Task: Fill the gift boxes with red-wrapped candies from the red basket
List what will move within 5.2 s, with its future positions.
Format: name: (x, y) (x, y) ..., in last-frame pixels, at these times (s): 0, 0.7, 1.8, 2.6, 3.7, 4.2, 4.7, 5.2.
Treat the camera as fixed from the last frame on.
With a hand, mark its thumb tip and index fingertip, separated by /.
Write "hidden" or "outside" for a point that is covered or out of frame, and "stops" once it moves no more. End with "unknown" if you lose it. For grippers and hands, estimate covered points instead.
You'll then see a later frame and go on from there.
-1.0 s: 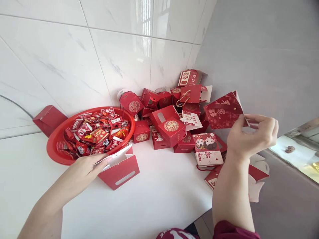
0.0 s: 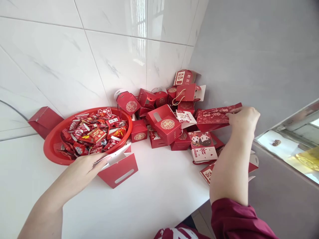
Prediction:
red floral flat gift box: (218, 116) (224, 111) (235, 105) (180, 127) (216, 144) stops
dark red ribbon strap: hidden hidden (235, 121) (197, 150) (139, 197) (95, 229) (100, 189) (107, 190)
white wedding couple card: (185, 119) (185, 119) (185, 119) (185, 119) (182, 120) (187, 118) (108, 168) (110, 159)
left hand: (111, 157)/(110, 163) (111, 157)/(113, 160) (182, 145)/(186, 139) (204, 151)/(195, 149) (145, 155)/(147, 154) (107, 192)/(109, 186) (99, 158)/(97, 159) (111, 177)/(109, 173)
right hand: (230, 112)/(230, 115) (235, 111)/(234, 103) (249, 111)/(251, 105) (211, 135)/(200, 129) (188, 126)/(181, 113) (195, 115)/(186, 108) (125, 171)/(115, 180) (116, 180)/(109, 178)

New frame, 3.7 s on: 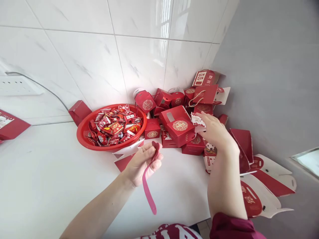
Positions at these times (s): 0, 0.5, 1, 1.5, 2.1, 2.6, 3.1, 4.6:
dark red ribbon strap: (147, 185) (110, 199) (115, 170) (121, 172) (130, 145) (130, 148) (122, 164) (124, 160)
white wedding couple card: (198, 121) (204, 118) (126, 154) (129, 147) (132, 143) (127, 148) (124, 154) (126, 160)
left hand: (156, 149)/(158, 149) (121, 172)/(123, 169) (117, 145)/(116, 145) (125, 162)/(124, 158) (123, 156)/(125, 149) (123, 154)/(118, 148) (124, 156)/(119, 149) (124, 164)/(123, 159)
right hand: (204, 128)/(198, 113) (213, 117)/(203, 108) (137, 159)/(128, 166) (128, 166)/(124, 162) (137, 149)/(133, 150) (137, 148)/(132, 149) (130, 157)/(124, 153) (132, 162)/(130, 158)

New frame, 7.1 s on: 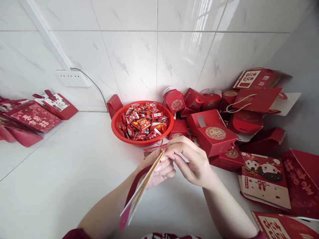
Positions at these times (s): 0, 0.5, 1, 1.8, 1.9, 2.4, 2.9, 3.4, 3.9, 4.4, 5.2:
dark red ribbon strap: (133, 189) (149, 181) (167, 147) (157, 192) (157, 189) (159, 183) (150, 187) (153, 184) (152, 193) (158, 192) (179, 159)
white wedding couple card: (144, 185) (165, 180) (162, 169) (162, 171) (163, 170) (161, 165) (154, 167) (162, 168) (163, 170) (167, 169) (176, 143)
left hand: (166, 144)/(163, 164) (169, 159)/(164, 145) (164, 155)/(167, 158) (158, 153)/(152, 167) (161, 155)/(153, 169) (159, 150)/(153, 162) (151, 149)/(144, 164) (161, 154)/(155, 168) (160, 153)/(154, 167) (162, 150)/(156, 162) (157, 156)/(168, 144)
right hand: (173, 156)/(165, 157) (174, 160)/(172, 159) (173, 157)/(170, 155) (166, 163)/(165, 157) (166, 159)/(165, 151) (168, 152)/(161, 151) (163, 175)/(155, 166) (165, 159)/(162, 152) (170, 149)/(163, 149) (170, 152)/(166, 152) (168, 163)/(167, 160)

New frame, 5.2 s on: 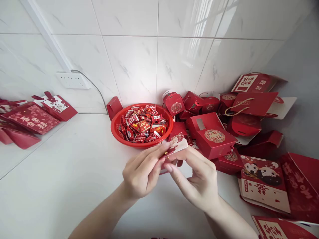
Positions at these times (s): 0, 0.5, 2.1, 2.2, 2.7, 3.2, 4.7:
dark red ribbon strap: (178, 162) (160, 151) hidden hidden (35, 167) stops
white wedding couple card: (176, 145) (177, 141) (22, 164) stops
open red gift box with window: (164, 169) (164, 169) (164, 169) (164, 169) (158, 163) (161, 153) (158, 161)
left hand: (157, 159)/(169, 148) (160, 156)/(165, 153) (60, 158)/(39, 156) (66, 147)/(48, 143) (153, 153)/(157, 154) (157, 150)/(160, 148) (149, 156)/(155, 153)
right hand: (169, 166)/(167, 163) (172, 159)/(168, 156) (185, 150)/(180, 148) (188, 145)/(183, 141) (169, 157)/(159, 153) (168, 149)/(159, 145) (174, 146)/(170, 144)

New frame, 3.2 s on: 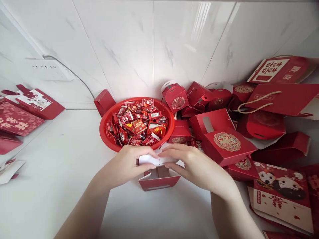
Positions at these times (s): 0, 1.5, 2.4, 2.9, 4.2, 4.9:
dark red ribbon strap: (14, 176) (14, 176) (14, 176) (14, 176) (7, 185) hidden
white wedding couple card: (8, 171) (8, 171) (8, 171) (8, 171) outside outside
open red gift box with window: (159, 173) (155, 181) (160, 186) (160, 186) (160, 189) (158, 191)
red candy packet with gold print: hidden hidden (102, 124) (113, 138) stops
left hand: (154, 166)/(158, 162) (143, 178)/(152, 169) (109, 121)/(107, 128) (85, 138)/(81, 131) (20, 187)/outside (117, 140)/(118, 140)
right hand: (168, 166)/(156, 160) (175, 159)/(170, 156) (191, 159)/(188, 163) (183, 159)/(182, 160) (174, 160)/(174, 159) (179, 167)/(173, 168)

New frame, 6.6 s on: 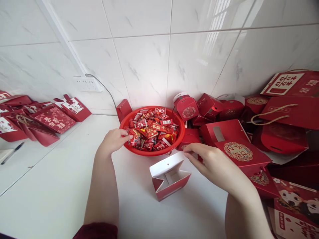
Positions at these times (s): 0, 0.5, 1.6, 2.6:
red and orange candy packet: (134, 138) (144, 138) (148, 132) hidden
red wrapped candy: hidden hidden (134, 136) (172, 145)
left hand: (133, 136)/(129, 142) (141, 137)/(137, 144) (134, 134)/(138, 136) (155, 143)/(163, 143)
right hand: (190, 153)/(185, 157) (189, 154)/(185, 157) (189, 153)/(185, 157) (174, 151)/(172, 150)

